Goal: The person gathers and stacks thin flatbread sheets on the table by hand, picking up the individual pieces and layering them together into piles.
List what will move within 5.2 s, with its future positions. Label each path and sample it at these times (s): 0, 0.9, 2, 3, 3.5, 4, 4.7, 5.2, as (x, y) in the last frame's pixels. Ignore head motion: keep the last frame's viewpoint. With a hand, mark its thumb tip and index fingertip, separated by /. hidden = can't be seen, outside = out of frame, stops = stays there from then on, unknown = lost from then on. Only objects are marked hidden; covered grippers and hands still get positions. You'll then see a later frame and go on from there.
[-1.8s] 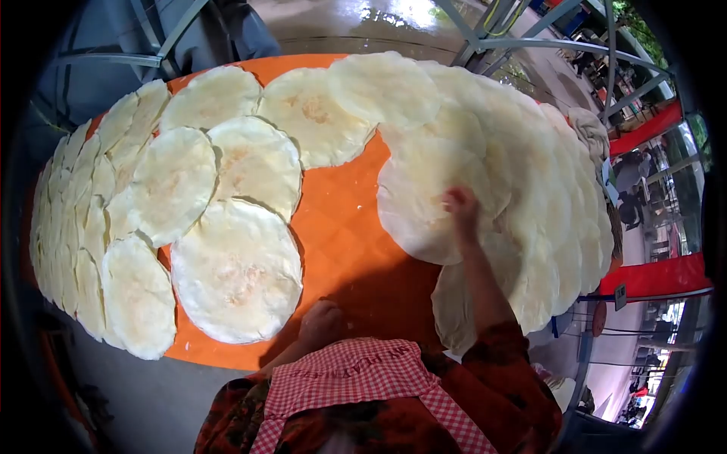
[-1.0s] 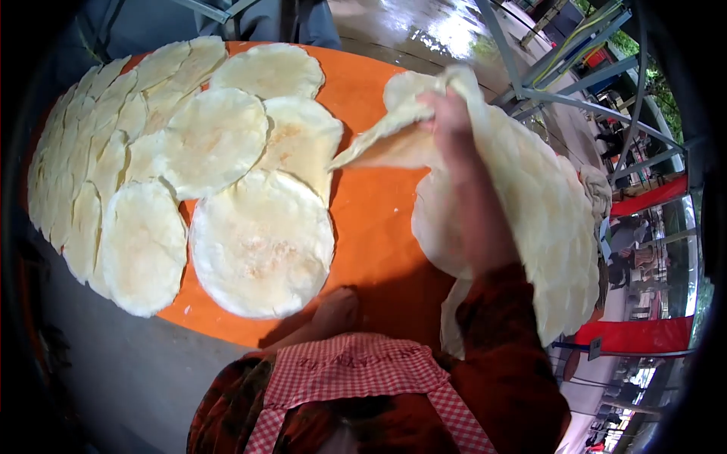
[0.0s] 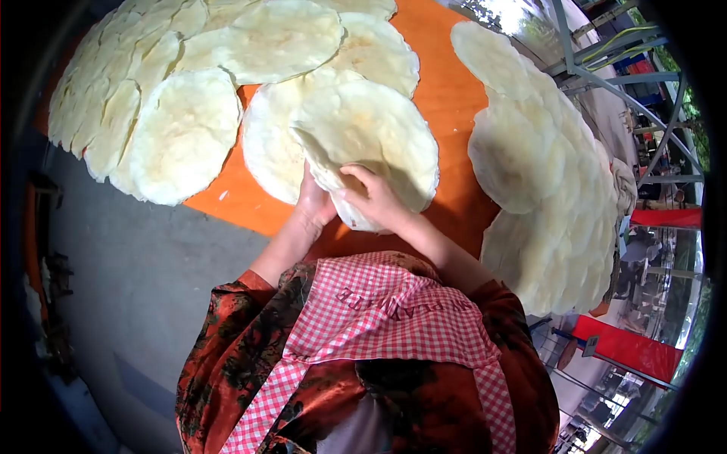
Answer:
round thin flatbread sheet: (367, 148) (377, 156) (345, 159) (457, 180) (477, 224) (471, 235) stops
round thin flatbread sheet: hidden hidden hidden (292, 180) (297, 199) (346, 204) (479, 119) (479, 119)
round thin flatbread sheet: (273, 138) (273, 138) (273, 138) (273, 138) (273, 138) (273, 138) (273, 138) (333, 82)
left hand: (308, 150)/(345, 149) (340, 190)/(344, 179) (309, 184)/(311, 167) (228, 187)/(228, 175) (228, 223)/(231, 210) (266, 198)/(269, 176) (216, 174)/(226, 173) (233, 143)/(246, 141)
right hand: (342, 194)/(344, 170) (356, 186)/(359, 196) (330, 210)/(333, 179) (527, 192)/(521, 185) (535, 234)/(534, 235) (312, 242)/(316, 212) (441, 171)/(443, 178) (406, 72)/(404, 65)

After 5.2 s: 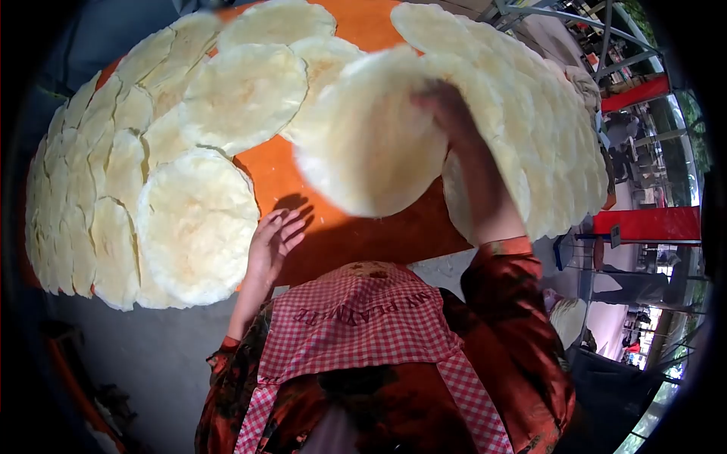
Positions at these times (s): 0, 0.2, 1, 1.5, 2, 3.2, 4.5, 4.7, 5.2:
round thin flatbread sheet: (370, 134) (421, 110) (451, 118) (433, 62) (433, 62) (433, 62) hidden hidden hidden
round thin flatbread sheet: (321, 70) (321, 70) (321, 70) (321, 70) (339, 61) (310, 179) (287, 173) (279, 140) (429, 198)
left hand: (277, 219)/(285, 211) (285, 206)/(293, 198) (311, 189)/(311, 184) (314, 187)/(312, 181) (310, 190)/(310, 184) (269, 208)/(273, 198) (235, 201)/(241, 193) (248, 150)/(257, 142) (299, 171)/(298, 168)
right hand: (416, 98)/(407, 90) (421, 75)/(411, 59) (492, 73)/(487, 63) (403, 108)/(401, 115) (373, 23)/(368, 21) (261, 211)/(274, 204) (354, 201)/(349, 184) (323, 186)/(316, 175) (479, 226)/(488, 221)

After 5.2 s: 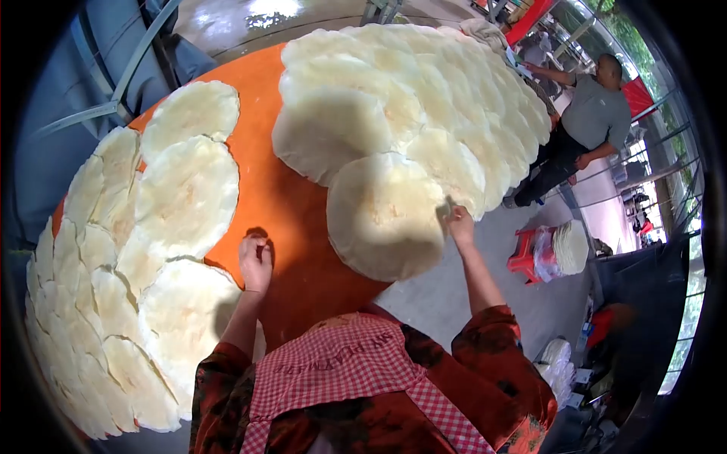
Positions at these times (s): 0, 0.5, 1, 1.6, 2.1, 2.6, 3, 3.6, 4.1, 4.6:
round thin flatbread sheet: (191, 116) (191, 116) (189, 120) (141, 106) (250, 245) (250, 240) (251, 241) (262, 235) (271, 239) (242, 244)
left hand: (264, 247)/(262, 245) (271, 242)/(267, 239) (270, 242)/(266, 236) (240, 237)/(249, 238) (208, 282)/(227, 264) (203, 287)/(226, 266) (232, 297)/(232, 273) (266, 288)/(269, 280) (312, 291)/(312, 283) (226, 295)/(229, 289)
right hand: (444, 215)/(449, 206) (389, 123)/(393, 113) (222, 106)/(235, 104) (156, 153)/(139, 146) (235, 303)/(229, 272) (266, 291)/(264, 280) (263, 282)/(264, 280) (257, 294)/(256, 289) (286, 264)/(286, 261) (300, 246)/(301, 247)

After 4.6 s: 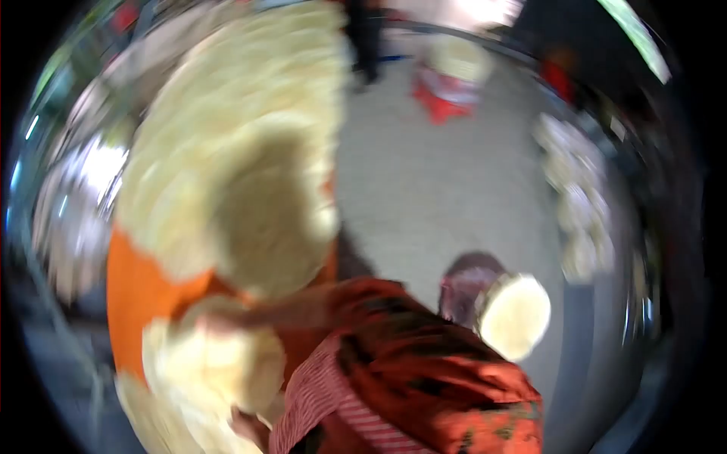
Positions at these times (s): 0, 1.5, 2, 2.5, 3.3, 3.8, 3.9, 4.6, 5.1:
round thin flatbread sheet: (222, 358) (189, 385) (156, 265) (162, 273) stops
round thin flatbread sheet: (170, 369) (170, 369) (170, 369) (171, 374) (213, 399) (213, 396) (212, 393) (224, 382) (202, 387)
left hand: (239, 400)/(238, 394) (200, 429)/(197, 421) (242, 357)/(239, 355) (251, 354)/(244, 352) (242, 440)/(231, 416) (244, 417)/(234, 414) (243, 412)/(237, 409) (255, 410)/(254, 407) (229, 421)/(223, 412)
right hand: (237, 323)/(239, 322) (185, 398)/(179, 398) (151, 228)/(144, 228) (161, 350)/(164, 347) (249, 415)/(235, 415) (238, 409)/(229, 406) (243, 410)/(231, 408) (148, 400)/(148, 398) (232, 405)/(222, 404)

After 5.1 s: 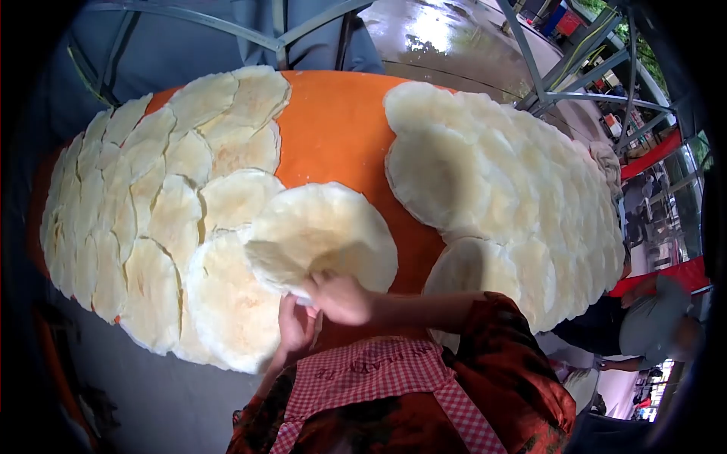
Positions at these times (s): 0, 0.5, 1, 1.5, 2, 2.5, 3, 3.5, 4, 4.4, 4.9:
round thin flatbread sheet: (321, 241) (373, 89) (316, 209) stops
round thin flatbread sheet: (239, 301) (239, 301) (255, 296) (226, 237) (317, 264) stops
round thin flatbread sheet: hidden hidden hidden hidden hidden hidden hidden (378, 192) (301, 246) (306, 266) (353, 168)
left hand: (295, 291)/(305, 281) (336, 314)/(336, 303) (289, 354)/(289, 350) (234, 318)/(256, 304) (271, 305)/(287, 300) (283, 303)/(285, 310) (296, 318)/(297, 306) (287, 315)/(279, 305) (283, 312)/(292, 305) (291, 315)/(291, 309) (284, 315)/(284, 318)
right hand: (318, 294)/(314, 277) (420, 106)/(421, 106) (303, 286)/(308, 279) (251, 288)/(239, 275) (279, 324)/(283, 303) (313, 281)/(315, 277) (292, 312)/(300, 310) (431, 152)/(429, 149) (302, 312)/(306, 307) (300, 317)/(309, 312) (414, 117)/(415, 118)

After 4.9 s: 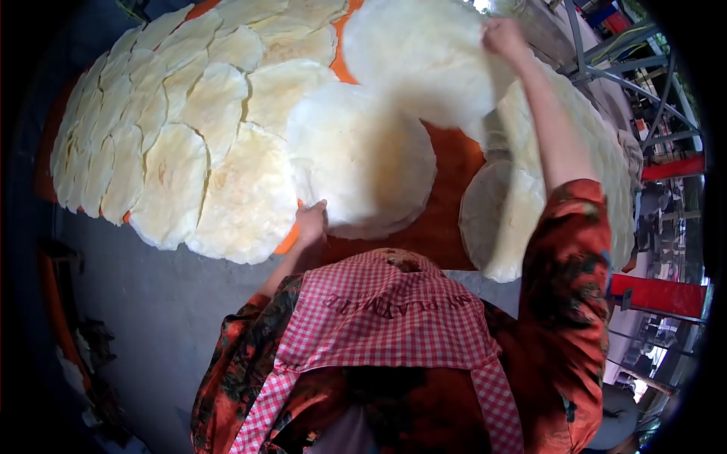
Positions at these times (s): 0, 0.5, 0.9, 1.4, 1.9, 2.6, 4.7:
round thin flatbread sheet: (361, 161) (351, 161) (356, 161) (357, 191) (357, 185) (361, 178) (475, 156)
round thin flatbread sheet: (423, 59) (352, 152) (358, 153) (365, 130) (381, 106) (373, 126) hidden
left hand: (323, 200)/(321, 203) (324, 214)/(327, 214) (328, 212)/(327, 203) (324, 206)/(323, 198) (310, 197)/(299, 180) (321, 154)/(323, 146) (320, 248)/(320, 240)
right hand: (485, 27)/(484, 29) (365, 199)/(360, 191) (367, 219)/(364, 198) (381, 152)/(371, 137) (418, 93)/(415, 100) (393, 144)/(391, 144) (498, 219)/(505, 206)

